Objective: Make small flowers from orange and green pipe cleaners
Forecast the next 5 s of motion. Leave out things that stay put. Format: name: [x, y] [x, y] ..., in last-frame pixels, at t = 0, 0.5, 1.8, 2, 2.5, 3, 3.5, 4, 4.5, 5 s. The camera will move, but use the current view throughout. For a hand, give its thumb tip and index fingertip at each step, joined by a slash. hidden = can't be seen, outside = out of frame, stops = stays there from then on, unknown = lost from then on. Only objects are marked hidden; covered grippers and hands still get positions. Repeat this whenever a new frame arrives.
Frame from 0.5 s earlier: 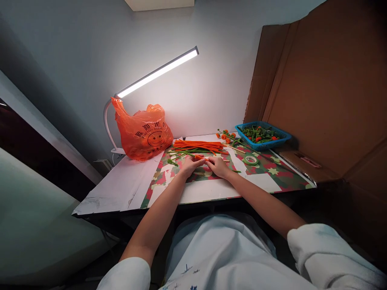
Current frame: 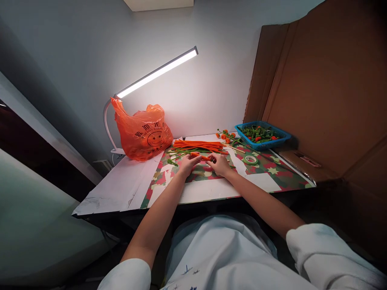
left hand: [202, 155]/[199, 154] [205, 159]/[203, 158] [206, 160]/[205, 159] [206, 162]/[206, 160] [205, 159]/[205, 160] [203, 156]/[205, 158] [203, 158]/[204, 158] [205, 158]/[206, 163] stops

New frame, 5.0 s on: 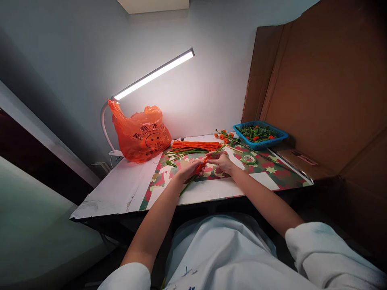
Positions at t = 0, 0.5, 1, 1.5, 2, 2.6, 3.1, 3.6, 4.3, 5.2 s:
right hand: [205, 163]/[206, 156] [206, 155]/[209, 155] [205, 158]/[208, 158] [207, 163]/[207, 159] [207, 161]/[209, 155] [210, 151]/[209, 156] [207, 155]/[211, 158] [206, 156]/[212, 158] [207, 160]/[211, 156] [207, 161]/[209, 155]

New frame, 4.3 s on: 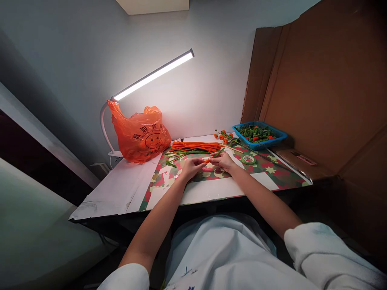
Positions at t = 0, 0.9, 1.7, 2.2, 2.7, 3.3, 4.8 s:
left hand: [207, 163]/[205, 164] [205, 161]/[207, 159] [204, 162]/[205, 162] [204, 162]/[204, 161] [205, 162]/[203, 163] [205, 162]/[203, 163] [191, 150]/[194, 152]
right hand: [207, 160]/[211, 156] [206, 161]/[208, 155] [206, 161]/[208, 156] [207, 160]/[209, 155] [207, 158]/[209, 155] [206, 156]/[209, 156] [210, 151]/[212, 152]

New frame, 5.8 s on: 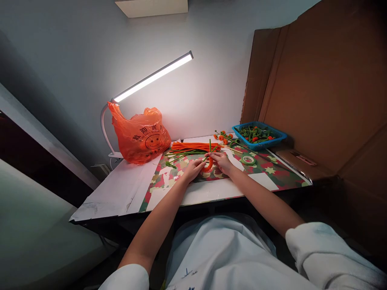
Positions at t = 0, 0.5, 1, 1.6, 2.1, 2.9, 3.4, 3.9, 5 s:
twisted orange and green pipe cleaner piece: [208, 168] [200, 156] [204, 158] [206, 165] [200, 160] [206, 168] stops
left hand: [206, 162]/[202, 169] [193, 152]/[197, 154] [201, 159]/[203, 153] [200, 155]/[201, 159] [189, 151]/[191, 154] [204, 160]/[203, 157] [203, 162]/[205, 161] stops
right hand: [208, 153]/[207, 157] [212, 150]/[211, 152] [204, 154]/[206, 157] [203, 157]/[203, 162] [208, 152]/[209, 154] [209, 157]/[208, 157] [211, 154]/[211, 154] [214, 156]/[207, 153] [216, 158]/[206, 157]

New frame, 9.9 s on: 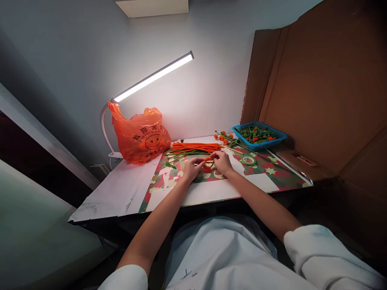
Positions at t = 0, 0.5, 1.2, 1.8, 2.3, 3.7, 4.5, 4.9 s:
twisted orange and green pipe cleaner piece: [207, 163] [206, 162] [204, 160] [204, 160] [205, 161] [203, 160] [196, 156] [197, 155]
left hand: [205, 162]/[205, 161] [205, 162]/[205, 161] [200, 156]/[202, 158] [201, 156]/[202, 159] [202, 157]/[202, 161] [201, 156]/[201, 160] [185, 149]/[186, 154] [181, 150]/[183, 153]

